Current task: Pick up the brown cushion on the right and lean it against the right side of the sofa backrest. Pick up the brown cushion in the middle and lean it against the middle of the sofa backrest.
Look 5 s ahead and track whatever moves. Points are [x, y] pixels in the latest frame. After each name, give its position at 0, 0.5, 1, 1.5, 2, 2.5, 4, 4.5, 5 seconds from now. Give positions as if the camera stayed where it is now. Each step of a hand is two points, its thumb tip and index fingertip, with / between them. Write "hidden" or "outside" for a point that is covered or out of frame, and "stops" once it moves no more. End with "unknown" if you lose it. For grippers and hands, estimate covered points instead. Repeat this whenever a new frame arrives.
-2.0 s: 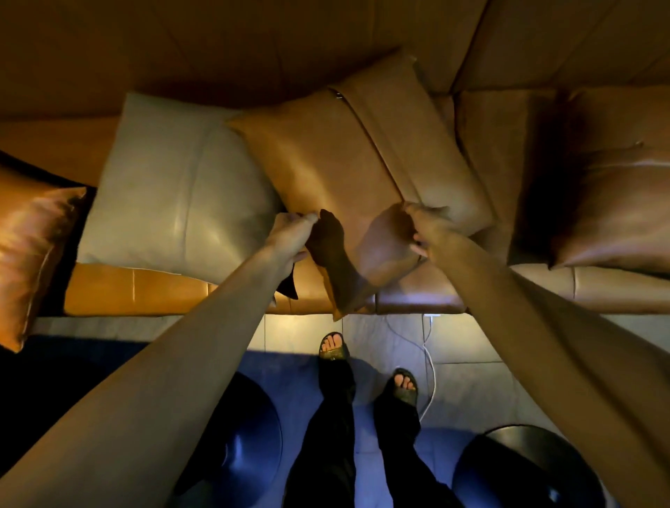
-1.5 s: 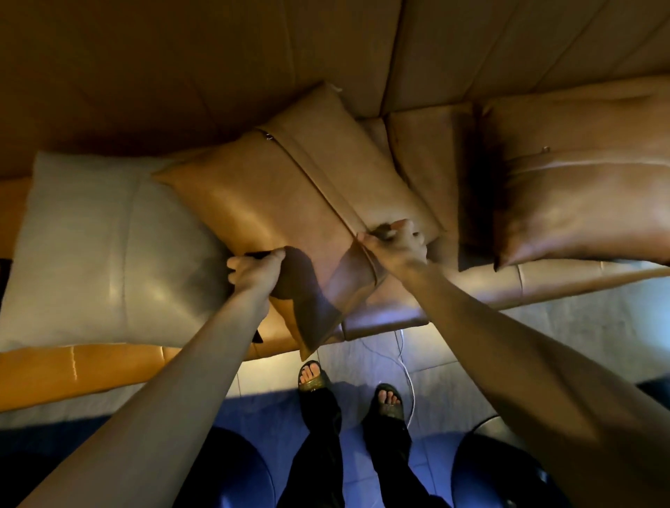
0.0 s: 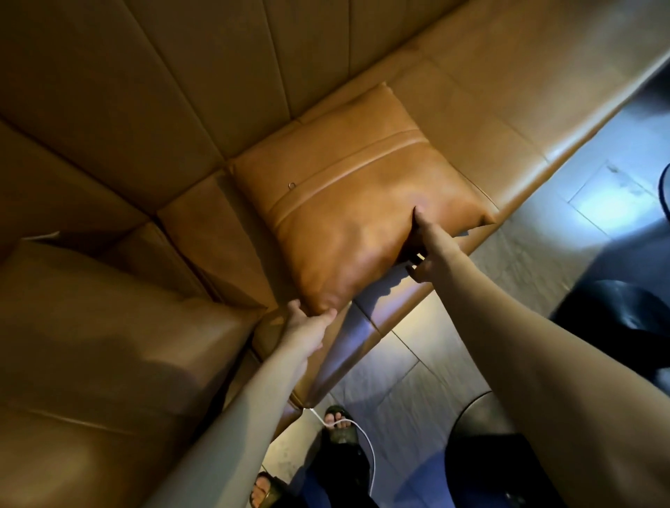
reddish-brown leather cushion: [354, 197] [345, 104] [280, 97] [247, 91] [213, 95] [195, 97] [228, 91] stops
tan-brown leather cushion: [99, 382] [99, 382] [99, 382] [99, 382] [99, 382] [99, 382] [71, 407] [52, 445] outside
left hand: [332, 305]/[297, 295] [254, 186]/[261, 190] [224, 145]/[173, 100] [157, 124]/[101, 79] [71, 60]/[36, 28] [20, 32]/outside outside outside outside
right hand: [414, 199]/[411, 227] [400, 64]/[444, 77] [319, 9]/[357, 22] outside outside outside [16, 480]/[30, 398] outside/[6, 393] outside

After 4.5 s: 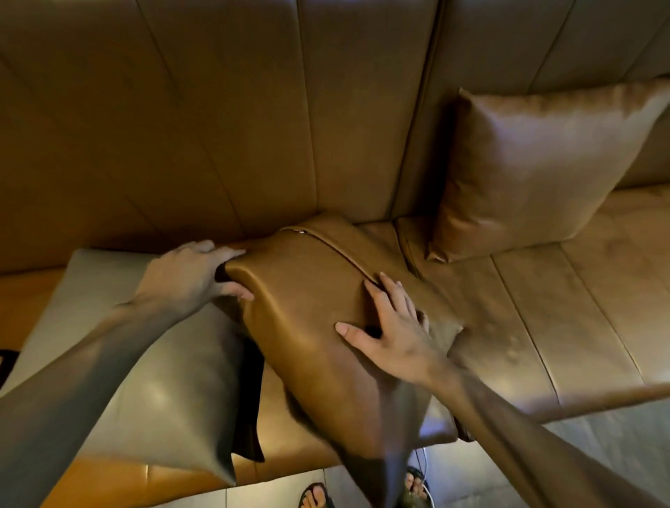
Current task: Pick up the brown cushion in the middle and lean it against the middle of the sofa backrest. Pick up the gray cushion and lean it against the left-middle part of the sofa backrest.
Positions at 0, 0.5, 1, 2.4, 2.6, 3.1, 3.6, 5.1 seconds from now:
tan-brown leather cushion: [340, 330] [349, 266] [353, 246] [348, 199] [345, 195] [349, 192] [345, 200] [368, 190]
gray leather cushion: [141, 372] [141, 372] [141, 372] [141, 372] [141, 372] [141, 372] [141, 372] [111, 355]
left hand: [255, 293]/[244, 249] [282, 199]/[237, 223] [280, 249]/[274, 159] [290, 153]/[279, 110] [287, 154]/[278, 99] [315, 160]/[291, 105] [306, 162]/[278, 114] [29, 388]/outside
right hand: [339, 325]/[364, 278] [389, 313]/[392, 220] [402, 263]/[416, 191] [396, 141]/[405, 108] [393, 138]/[408, 91] [385, 151]/[406, 101] [378, 152]/[401, 102] [133, 464]/[166, 368]

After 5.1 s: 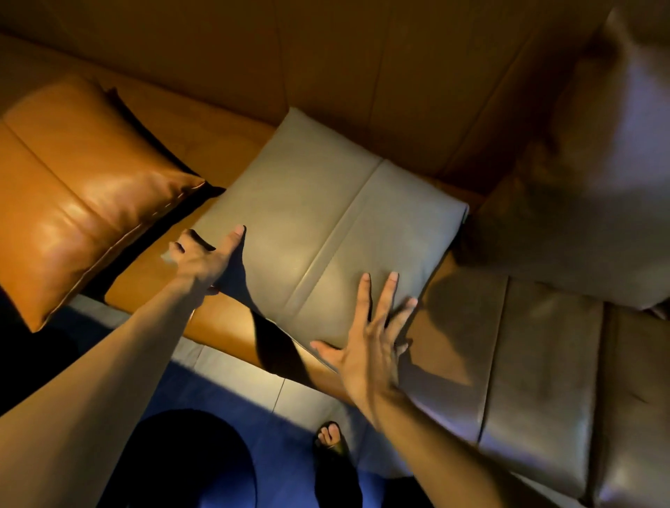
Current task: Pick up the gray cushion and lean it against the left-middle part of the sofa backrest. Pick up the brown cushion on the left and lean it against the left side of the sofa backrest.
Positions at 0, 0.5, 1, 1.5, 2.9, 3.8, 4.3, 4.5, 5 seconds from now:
gray leather cushion: [327, 236] [338, 220] [331, 172] [297, 120] [346, 74] [308, 37] stops
orange-brown leather cushion: [73, 194] [73, 194] [73, 194] [73, 194] [73, 194] [111, 205] [128, 207] [124, 199] [67, 122]
left hand: [246, 226]/[196, 226] [223, 151]/[197, 188] [223, 67]/[177, 72] [265, 165]/[249, 48] [314, 10]/outside [4, 193]/outside [39, 240]/[3, 276] outside outside
right hand: [307, 344]/[369, 276] [360, 287]/[389, 229] [394, 156]/[408, 132] [322, 150]/[361, 69] [378, 30]/outside [111, 162]/[111, 132] [141, 210]/[163, 158] [106, 192]/[145, 135] outside

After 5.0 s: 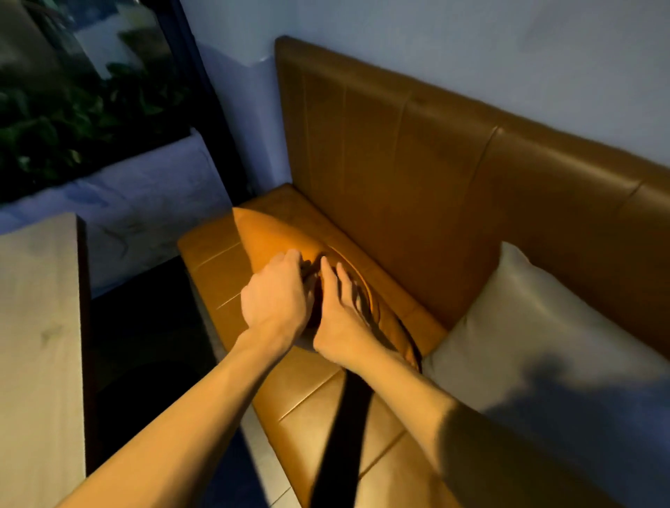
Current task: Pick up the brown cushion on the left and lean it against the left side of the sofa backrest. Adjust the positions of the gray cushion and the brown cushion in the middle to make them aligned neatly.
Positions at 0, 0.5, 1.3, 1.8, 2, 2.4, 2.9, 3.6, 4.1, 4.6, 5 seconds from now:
gray leather cushion: [544, 356] [544, 356] [544, 356] [544, 356] [544, 356] [544, 356] [544, 356] [544, 356] [527, 405] [539, 408] [541, 411]
orange-brown leather cushion: [314, 274] [351, 291] [368, 305] [372, 291] [377, 293] [380, 291] [386, 275] [388, 265] [383, 257] stops
left hand: [316, 269]/[302, 266] [344, 270]/[339, 252] [336, 242]/[366, 202] [353, 215]/[361, 195] [360, 219]/[374, 197] [390, 250]/[414, 213] [394, 224]/[413, 200] [432, 246]/[441, 216] [526, 271]/[513, 254] [585, 351]/[591, 288] [575, 359]/[595, 295]
right hand: [300, 333]/[329, 260] [387, 313]/[400, 259] [412, 316]/[426, 278] unknown

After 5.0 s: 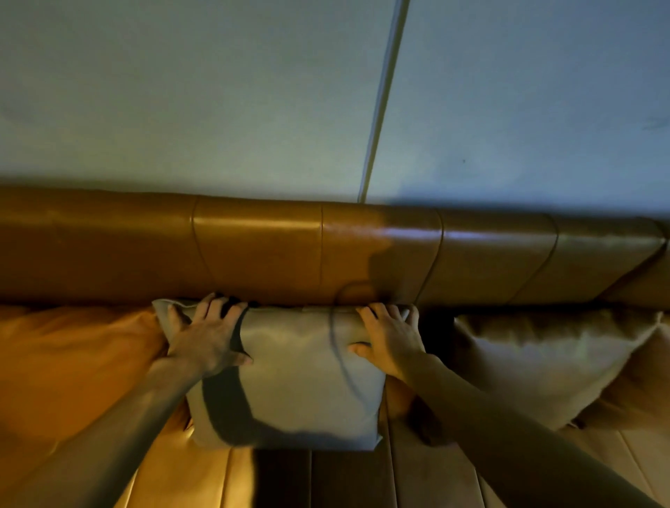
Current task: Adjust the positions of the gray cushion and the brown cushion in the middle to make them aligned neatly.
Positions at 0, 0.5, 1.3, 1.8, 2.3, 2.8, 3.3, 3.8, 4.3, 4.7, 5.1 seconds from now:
tan-brown leather cushion: [539, 364] [539, 364] [539, 364] [526, 377] [510, 377] [522, 373] [503, 372] [531, 356] stops
gray leather cushion: [291, 375] [301, 371] [337, 370] [318, 370] stops
orange-brown leather cushion: [73, 372] [73, 372] [73, 372] [73, 372] [73, 372] [73, 372] [73, 372] [73, 372] [80, 363] [109, 366] [117, 366]
left hand: [254, 355]/[243, 296] [272, 345]/[267, 296] [343, 360]/[328, 302] [502, 350]/[482, 303] [487, 352]/[479, 312] [503, 343]/[504, 306] [506, 345]/[485, 299] [337, 321]/[329, 301] [122, 338]/[109, 305] [68, 371]/[62, 302] [67, 366]/[57, 314]
right hand: [350, 343]/[361, 305] [370, 339]/[377, 312] [414, 321]/[422, 297] [533, 344]/[541, 308] [565, 362]/[562, 316] [582, 362]/[589, 325] [564, 363]/[568, 312] [407, 320]/[401, 298] [177, 315]/[183, 293] [147, 329]/[159, 298] [166, 314]/[163, 309]

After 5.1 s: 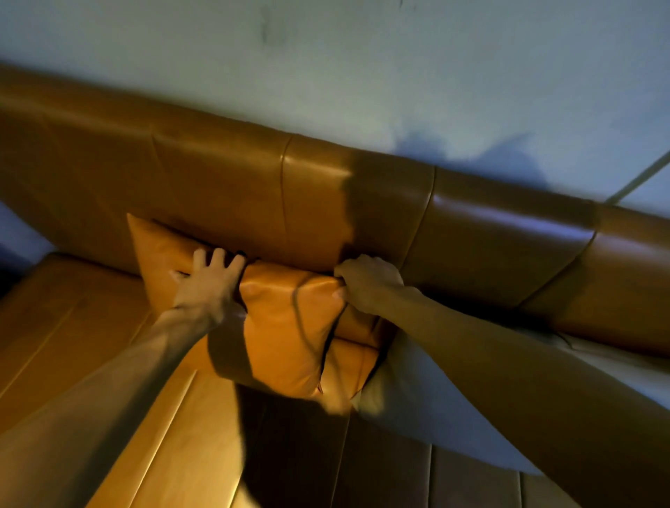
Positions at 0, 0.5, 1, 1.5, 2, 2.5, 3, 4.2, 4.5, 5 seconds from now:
gray leather cushion: [482, 403] [482, 403] [482, 403] [482, 403] [508, 394] [524, 399] [542, 402] outside stops
orange-brown leather cushion: [246, 314] [281, 323] [283, 326] [273, 322] [238, 308] [238, 308] [238, 308] hidden hidden hidden
left hand: [246, 314]/[241, 260] [291, 328]/[286, 273] [323, 327]/[326, 267] [319, 323]/[323, 273] [494, 306]/[501, 293] [524, 394]/[532, 318] [526, 389]/[532, 321] outside outside outside
right hand: [346, 287]/[338, 280] [387, 302]/[386, 290] [389, 309]/[388, 293] [388, 307]/[386, 294] [607, 341]/[605, 322] outside outside outside outside outside

